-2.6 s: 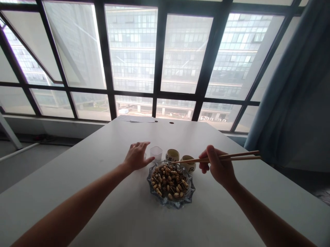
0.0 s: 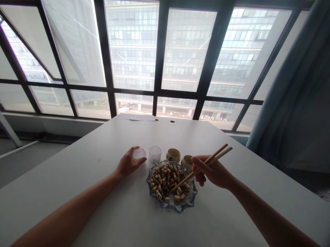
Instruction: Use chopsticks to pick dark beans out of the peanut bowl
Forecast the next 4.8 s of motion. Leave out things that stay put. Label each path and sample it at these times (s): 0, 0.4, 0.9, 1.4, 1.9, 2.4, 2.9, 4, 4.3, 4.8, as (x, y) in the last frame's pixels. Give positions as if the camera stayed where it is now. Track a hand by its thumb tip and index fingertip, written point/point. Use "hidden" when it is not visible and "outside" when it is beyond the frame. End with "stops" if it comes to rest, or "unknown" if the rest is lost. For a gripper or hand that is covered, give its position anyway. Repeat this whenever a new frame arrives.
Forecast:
pair of wooden chopsticks: (200, 169) (198, 175) (199, 181) (200, 177) (201, 177) (207, 156) (212, 153) (222, 159) (226, 162) (221, 149)
dark bean: hidden hidden hidden hidden hidden (174, 164) (175, 158) (172, 160) (171, 161) (178, 154)
right hand: (191, 158)/(194, 172) (183, 172)/(191, 185) (182, 178)/(193, 194) (185, 171)/(196, 188) (186, 173)/(195, 188) (204, 140)/(203, 155) (211, 137)/(207, 151) unknown

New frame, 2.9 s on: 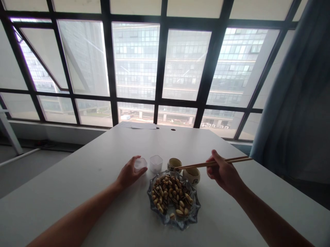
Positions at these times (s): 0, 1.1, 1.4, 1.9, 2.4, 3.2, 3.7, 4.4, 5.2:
pair of wooden chopsticks: (213, 163) (223, 171) (227, 174) (221, 160) (216, 163) (175, 169) (201, 191) (202, 185) (209, 181)
dark bean: (176, 168) (173, 171) (172, 173) (179, 165) (172, 161) hidden hidden hidden hidden

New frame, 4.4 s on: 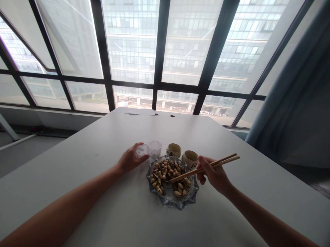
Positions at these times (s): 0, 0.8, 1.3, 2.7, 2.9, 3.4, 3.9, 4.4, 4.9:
pair of wooden chopsticks: (203, 169) (211, 166) (202, 178) (208, 170) (208, 172) (202, 200) (209, 181) (214, 186) (210, 181)
right hand: (199, 156)/(198, 169) (201, 156)/(200, 167) (193, 168)/(196, 182) (198, 162)/(198, 173) (196, 164)/(197, 176) (186, 192)/(192, 199) (193, 173)/(200, 186) (194, 177)/(207, 193) (192, 174)/(199, 189)

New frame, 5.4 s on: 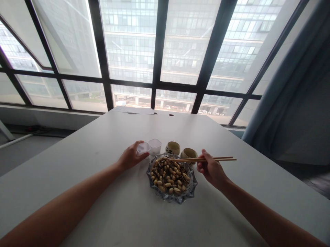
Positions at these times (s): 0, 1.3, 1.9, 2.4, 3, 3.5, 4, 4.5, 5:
pair of wooden chopsticks: (202, 159) (196, 166) (196, 166) (196, 166) (196, 166) (197, 165) (205, 154) (199, 146) (200, 156)
left hand: (148, 153)/(144, 143) (149, 153)/(144, 143) (148, 153)/(144, 143) (147, 154)/(144, 141) (149, 151)/(144, 138) (159, 148)/(156, 135) (157, 151)/(159, 138) (157, 151)/(157, 139) (148, 147)/(145, 140)
right hand: (202, 148)/(200, 158) (195, 156)/(193, 165) (195, 156)/(193, 165) (195, 156)/(193, 165) (195, 155)/(194, 165) (196, 155)/(195, 165) (204, 144)/(197, 152) (196, 135)/(191, 148) (192, 147)/(192, 159)

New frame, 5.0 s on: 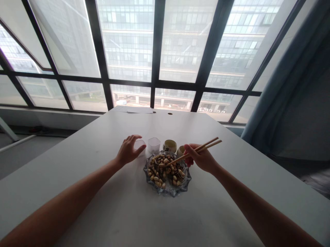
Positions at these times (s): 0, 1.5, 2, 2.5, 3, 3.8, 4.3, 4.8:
pair of wooden chopsticks: (192, 152) (194, 159) (189, 158) (184, 163) (199, 147) stops
right hand: (184, 145)/(186, 156) (185, 147)/(188, 161) (180, 151)/(182, 163) (176, 156)/(179, 168) (197, 136)/(193, 147) stops

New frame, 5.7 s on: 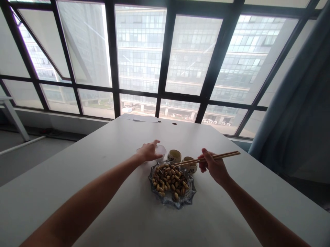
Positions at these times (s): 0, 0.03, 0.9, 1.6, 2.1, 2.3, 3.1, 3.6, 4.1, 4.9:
pair of wooden chopsticks: (207, 158) (208, 159) (201, 165) (194, 170) (199, 171) stops
left hand: (162, 156)/(161, 143) (162, 156)/(162, 143) (164, 156)/(162, 143) (149, 156)/(144, 145) (150, 159)/(145, 148) stops
right hand: (203, 148)/(200, 159) (204, 148)/(200, 158) (192, 152)/(195, 169) (185, 160)/(188, 174) (190, 159)/(194, 174) (186, 162)/(191, 175) (186, 167)/(194, 179) stops

